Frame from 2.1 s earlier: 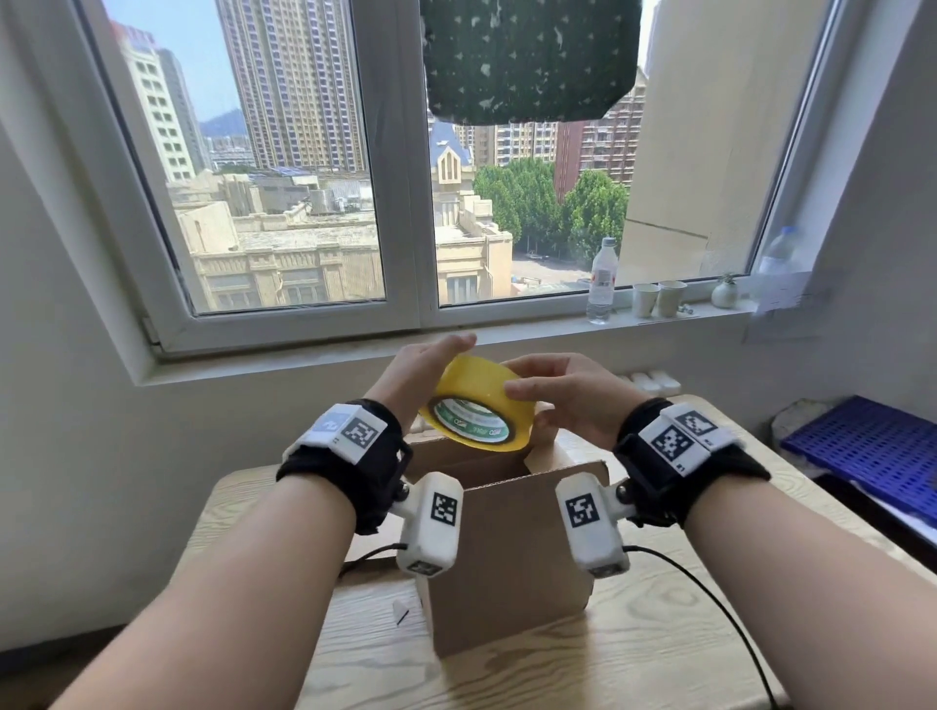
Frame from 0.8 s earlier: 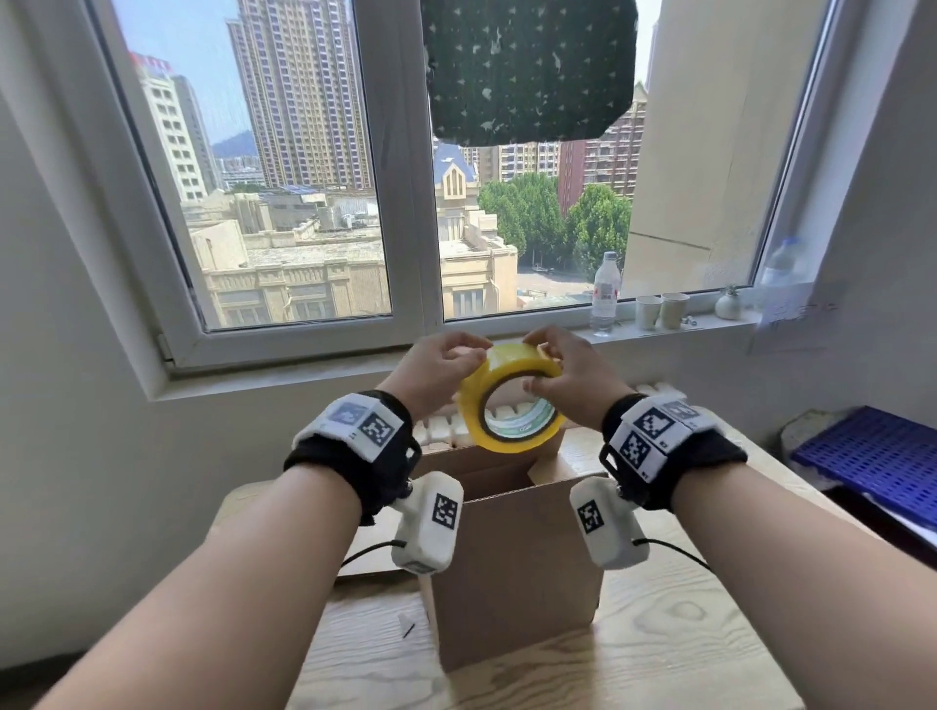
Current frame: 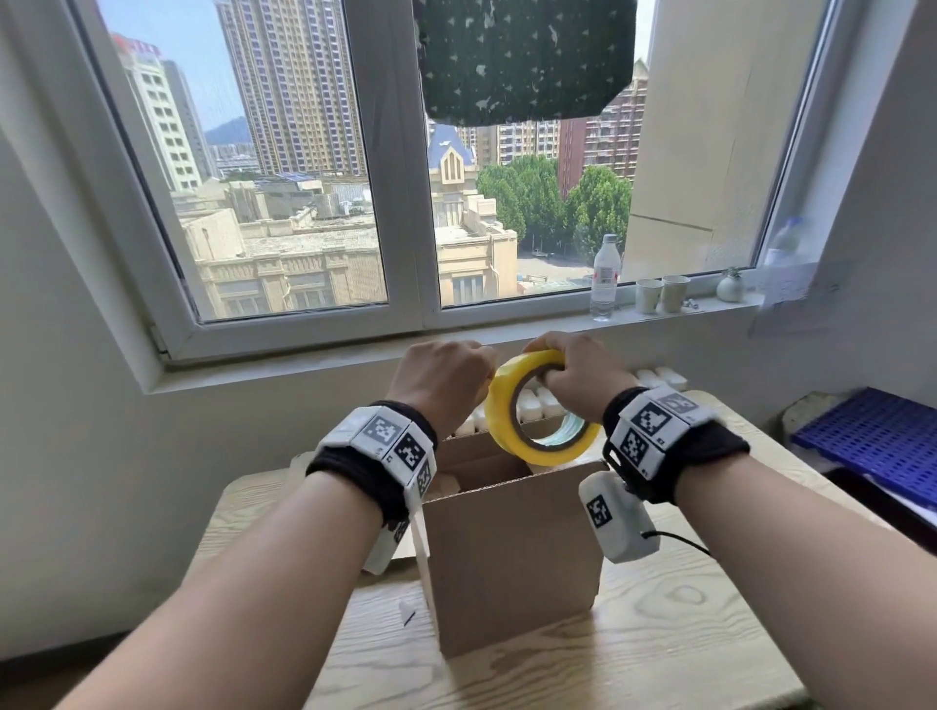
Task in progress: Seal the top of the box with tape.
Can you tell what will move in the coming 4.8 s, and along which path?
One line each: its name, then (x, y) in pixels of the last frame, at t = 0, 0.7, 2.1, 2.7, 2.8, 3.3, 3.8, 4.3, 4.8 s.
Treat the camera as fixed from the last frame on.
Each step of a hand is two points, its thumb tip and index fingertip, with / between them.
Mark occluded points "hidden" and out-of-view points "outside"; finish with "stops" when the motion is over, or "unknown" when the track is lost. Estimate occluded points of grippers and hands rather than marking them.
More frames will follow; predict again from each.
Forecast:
yellow tape roll: (542, 408) (548, 410) (554, 417) (536, 408) (529, 406) (438, 366) (423, 422) (449, 457) (464, 479)
brown cardboard box: (512, 542) (512, 542) (512, 542) (512, 542) (512, 542) (518, 523) (515, 526) (517, 534) (514, 537)
left hand: (495, 362)/(485, 371) (501, 380)/(496, 379) (511, 361)/(506, 363) (512, 333)/(511, 336) (508, 329)/(507, 332) (395, 297)/(393, 305) (373, 404)/(376, 396) (412, 449)/(416, 443) (408, 449)/(416, 446)
right hand: (546, 370)/(521, 356) (558, 381)/(533, 361) (570, 399)/(551, 389) (540, 405)/(530, 389) (533, 403)/(519, 384) (543, 484)/(505, 408) (525, 489)/(514, 468) (527, 489)/(518, 466) (519, 463)/(510, 443)

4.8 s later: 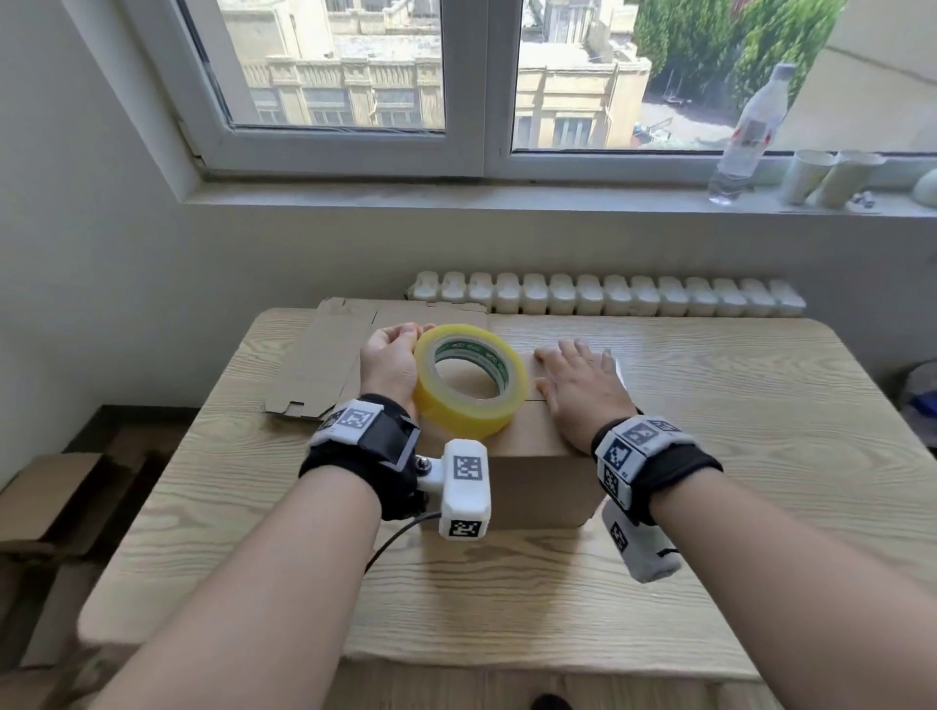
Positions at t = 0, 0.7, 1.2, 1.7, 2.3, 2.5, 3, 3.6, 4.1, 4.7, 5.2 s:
yellow tape roll: (468, 379) (493, 356) (495, 338) (497, 356) (497, 361) (484, 365) (472, 365) (474, 364) (469, 364) (479, 361) (531, 367)
brown cardboard box: (515, 451) (526, 455) (499, 451) (497, 453) (494, 456) (489, 458) (482, 457) (488, 456) (491, 457) (493, 456) (509, 455)
left hand: (410, 330)/(418, 329) (436, 341)/(441, 337) (432, 352)/(428, 354) (428, 374)/(429, 370) (382, 389)/(379, 385) (383, 399)/(379, 399) (394, 406)/(391, 411) (375, 384)/(380, 393) (450, 428)/(445, 381) (449, 415)/(441, 364) (447, 423)/(444, 358)
right hand: (542, 375)/(539, 346) (506, 385)/(524, 318) (520, 351)/(530, 340) (516, 374)/(519, 336) (521, 358)/(516, 327) (508, 357)/(507, 331) (496, 355)/(490, 317) (499, 355)/(494, 316) (495, 358)/(495, 331) (505, 354)/(496, 335) (550, 338)/(525, 328)

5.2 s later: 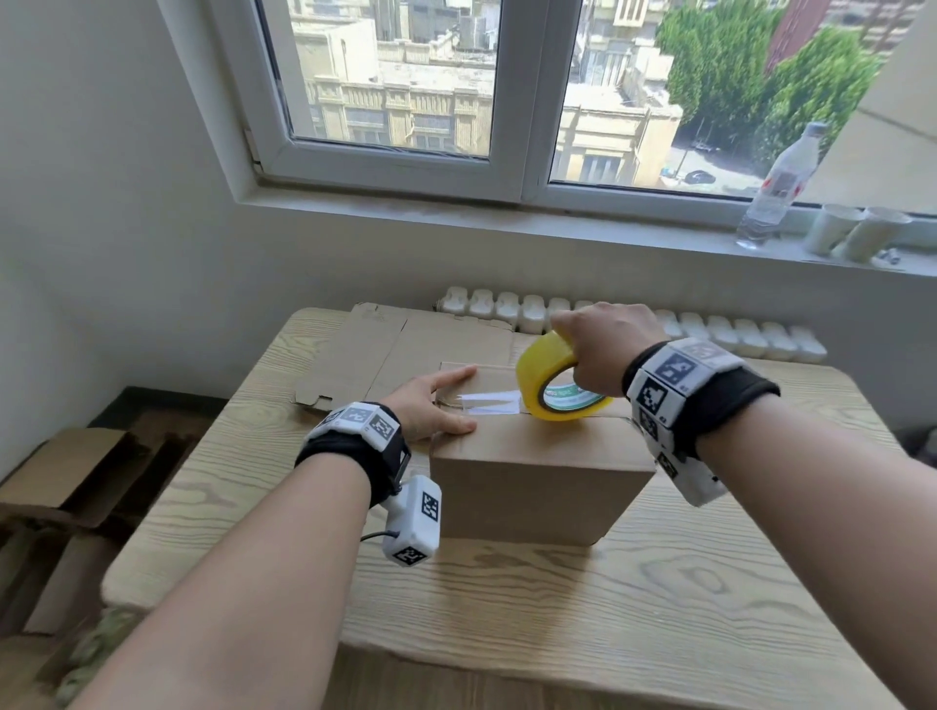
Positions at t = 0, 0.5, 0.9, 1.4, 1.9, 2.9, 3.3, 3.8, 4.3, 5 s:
yellow tape roll: (562, 378) (537, 382) (533, 382) (549, 373) (555, 369) (616, 376) (615, 372) (629, 369) (691, 376) (681, 422)
brown cardboard box: (533, 460) (532, 462) (522, 460) (548, 460) (554, 462) (566, 461) (569, 456) stops
left hand: (476, 425)/(477, 365) (483, 413)/(477, 364) (490, 395)/(478, 366) (511, 394)/(507, 399) (519, 407)/(510, 407) (548, 406)/(522, 395) (571, 408)/(551, 405) stops
right hand: (582, 353)/(560, 341) (537, 334)/(527, 343) (532, 338)/(521, 341) (567, 354)/(551, 321) (592, 359)/(583, 339) (637, 342)/(622, 332) (648, 353)/(632, 322) (672, 357)/(656, 346) (725, 357)/(711, 346) (719, 417)/(711, 404)

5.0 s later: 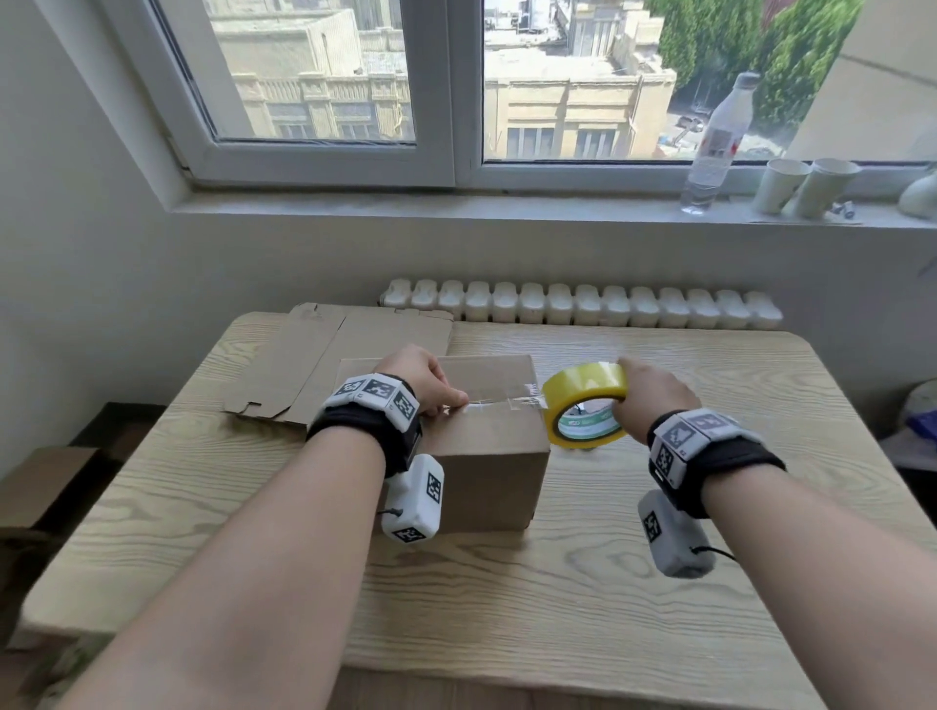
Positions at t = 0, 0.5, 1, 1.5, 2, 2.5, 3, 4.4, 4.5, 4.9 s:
yellow tape roll: (587, 405) (576, 404) (580, 366) (506, 300) (408, 365) (452, 367) (452, 369) (530, 331) stops
brown cardboard box: (466, 447) (477, 461) (486, 469) (503, 432) (456, 461) (458, 462) (450, 464) (512, 410) (515, 410) (523, 402)
left hand: (469, 396)/(447, 394) (529, 463)/(539, 360) (518, 455)/(529, 352) (482, 434)/(466, 319) (425, 442)/(418, 393) (413, 454)/(399, 393) (411, 425)/(389, 399) (523, 393)/(461, 345) (526, 393)/(464, 335) (525, 392)/(483, 313)
right hand: (624, 398)/(616, 385) (616, 391)/(611, 381) (625, 346)/(611, 331) (545, 269)/(529, 243) (433, 345)/(437, 310) (482, 361)/(484, 348) (478, 354)/(490, 326) (548, 320)/(534, 312) (545, 320)/(539, 310) (608, 373)/(594, 374)

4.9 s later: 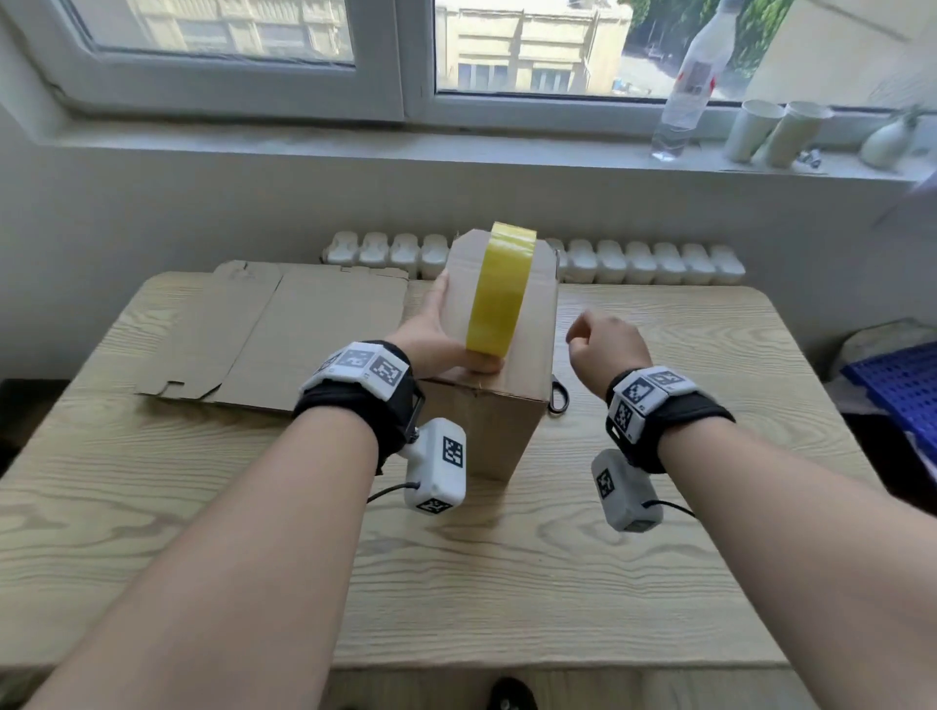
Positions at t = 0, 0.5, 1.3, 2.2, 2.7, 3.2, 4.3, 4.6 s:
yellow tape roll: (501, 291) (499, 282) (498, 283) (485, 287) (479, 282) (487, 281) (451, 256) (420, 242)
black-handled scissors: (558, 395) (561, 418) (565, 446) (600, 345) (605, 357) (588, 349) (583, 362) (583, 322)
left hand: (495, 364)/(443, 272) (502, 361)/(440, 275) (498, 359)/(439, 273) (495, 365)/(515, 330) (486, 352)/(508, 320) (492, 353)/(493, 326) (472, 321)/(468, 304) (457, 307)/(467, 278)
right hand: (583, 338)/(568, 340) (545, 410)/(536, 401) (570, 458)/(578, 445) (622, 362)/(601, 352) (665, 352)/(608, 354) (627, 337)/(581, 351) (613, 357)/(581, 365) (607, 330)/(580, 328)

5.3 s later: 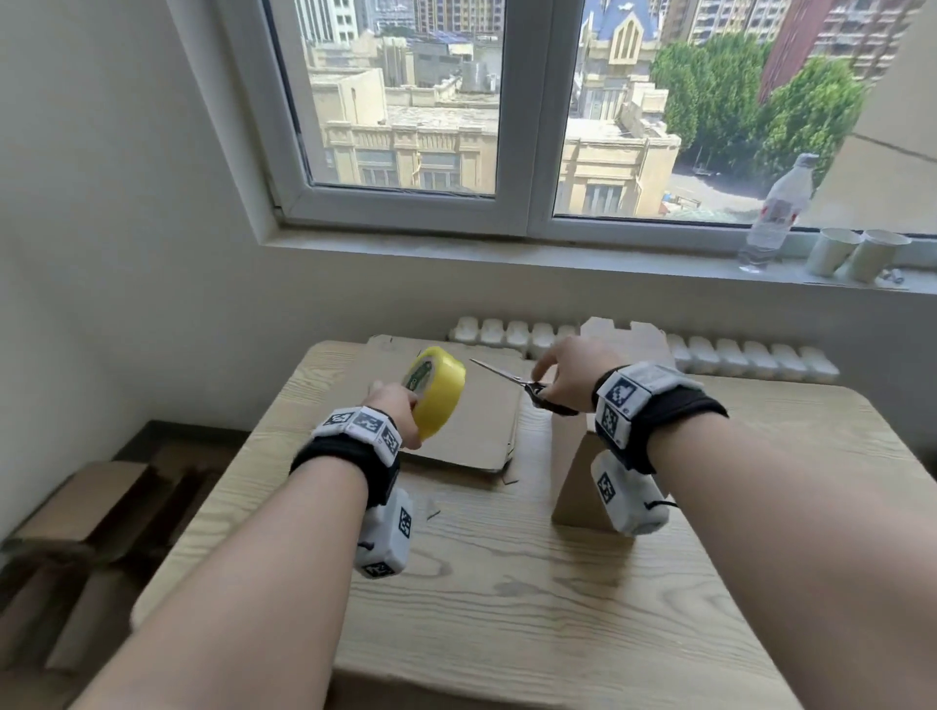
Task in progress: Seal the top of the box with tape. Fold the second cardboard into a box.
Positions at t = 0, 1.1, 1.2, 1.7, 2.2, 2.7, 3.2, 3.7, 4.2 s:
yellow tape roll: (433, 392) (384, 526) (389, 510) stops
brown cardboard box: (603, 427) (603, 427) (603, 427) (603, 427) (603, 427) (625, 420) (620, 395) (606, 427) (638, 428)
black-handled scissors: (527, 385) (465, 531) (465, 534) (470, 549) stops
left hand: (417, 444)/(418, 430) (353, 546)/(380, 543) (355, 534)/(376, 528) (367, 494)/(380, 492) (504, 391)/(519, 394) (616, 390)/(580, 382) (576, 404)/(574, 362) (568, 362)/(555, 384) (570, 413)/(580, 401)
right hand: (535, 392)/(531, 383) (456, 531)/(459, 530) (458, 538)/(459, 537) (485, 501)/(473, 491) (591, 372)/(570, 374) (664, 410)/(684, 393) (664, 383)/(718, 338) (619, 409)/(649, 414) (674, 452)/(666, 426)

